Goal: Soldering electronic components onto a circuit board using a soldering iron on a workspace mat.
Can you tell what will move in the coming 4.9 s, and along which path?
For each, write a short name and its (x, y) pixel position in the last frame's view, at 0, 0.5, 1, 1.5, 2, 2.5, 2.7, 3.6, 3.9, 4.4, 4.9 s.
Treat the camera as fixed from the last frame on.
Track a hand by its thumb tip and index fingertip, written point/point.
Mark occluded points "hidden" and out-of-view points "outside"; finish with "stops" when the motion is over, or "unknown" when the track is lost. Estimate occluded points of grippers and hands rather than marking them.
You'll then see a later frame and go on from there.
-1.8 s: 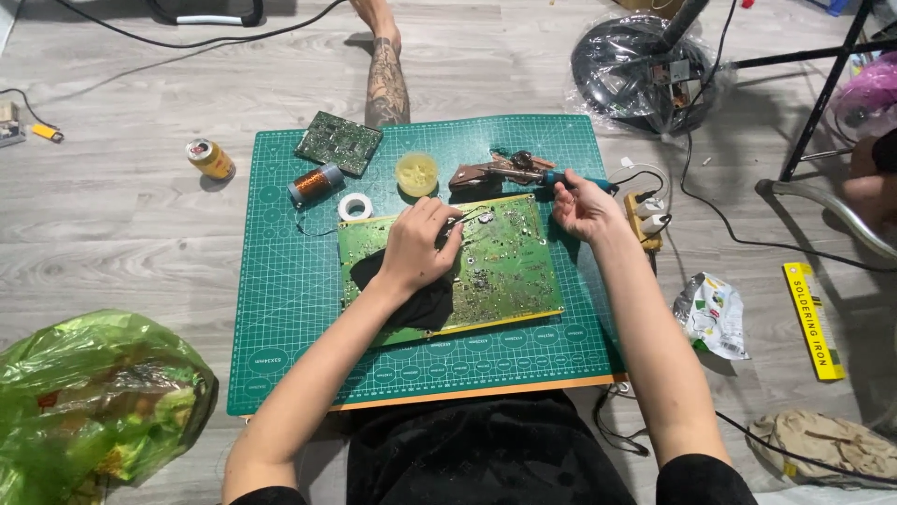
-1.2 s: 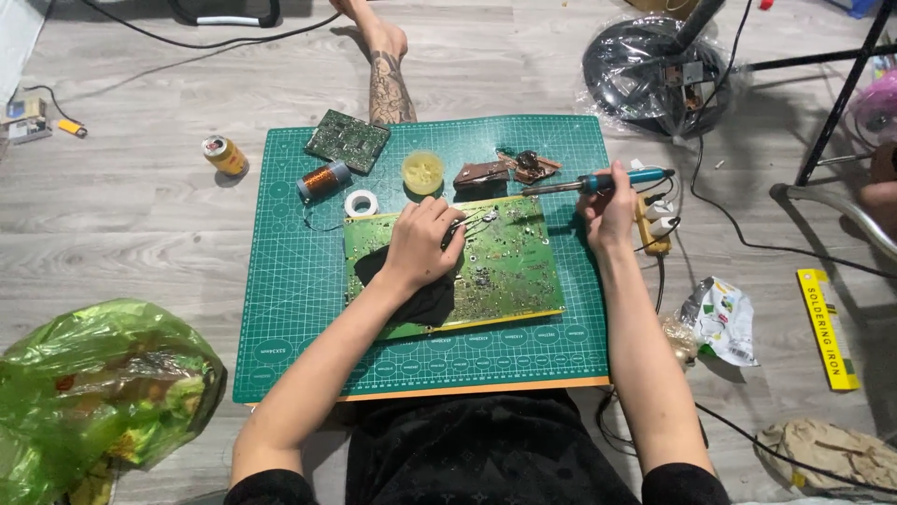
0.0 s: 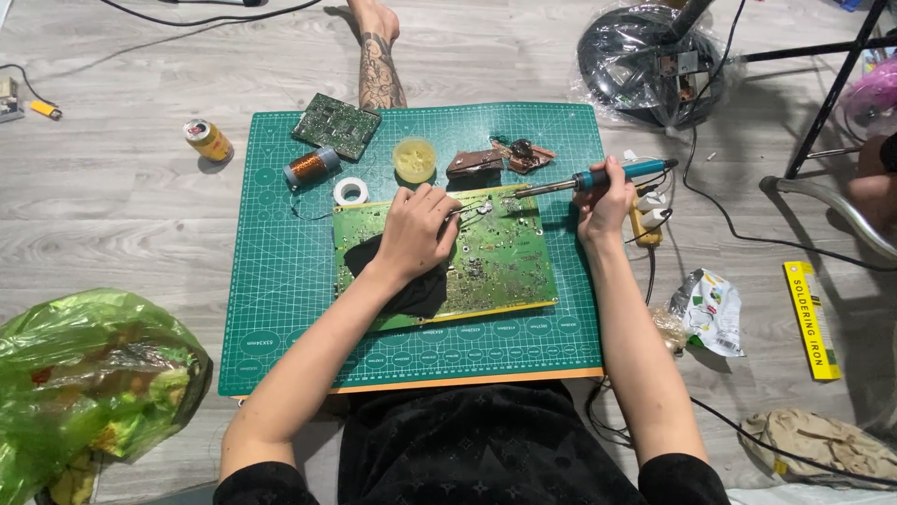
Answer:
right hand: (617, 156)/(595, 170) (591, 157)/(574, 173) (603, 154)/(582, 171) (599, 154)/(588, 171) (594, 153)/(583, 171) (607, 152)/(593, 170) (608, 152)/(593, 169) (590, 153)/(578, 171) (597, 152)/(583, 170) stops

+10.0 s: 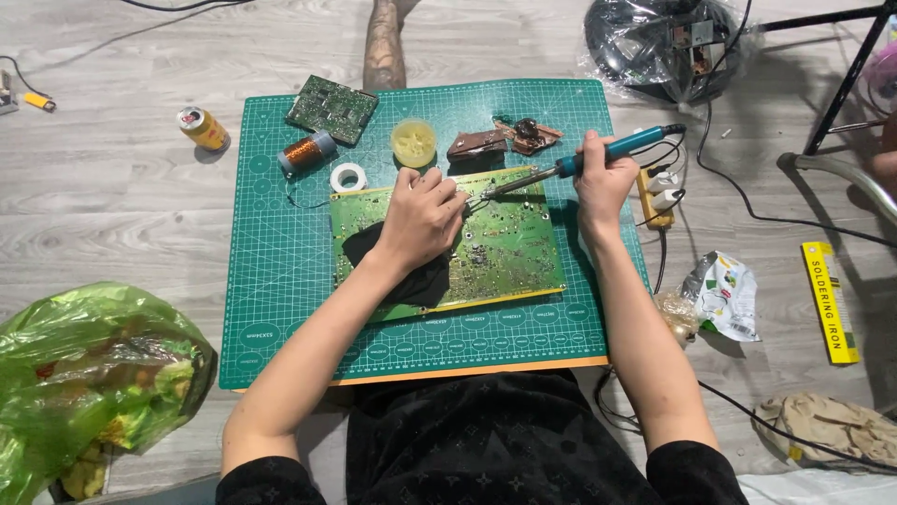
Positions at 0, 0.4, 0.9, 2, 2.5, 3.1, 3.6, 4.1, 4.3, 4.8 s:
teal-handled soldering iron: (572, 166) (584, 163) (580, 164) (591, 161) (601, 156) (594, 161) (579, 163) (581, 163) (576, 166) (574, 166)
right hand: (594, 131)/(580, 154) (607, 129)/(591, 151) (603, 131)/(588, 153) (617, 132)/(602, 151) (628, 129)/(610, 149) (619, 132)/(605, 152) (601, 133)/(589, 153) (606, 133)/(591, 152) (598, 134)/(585, 154) (596, 136)/(583, 155)

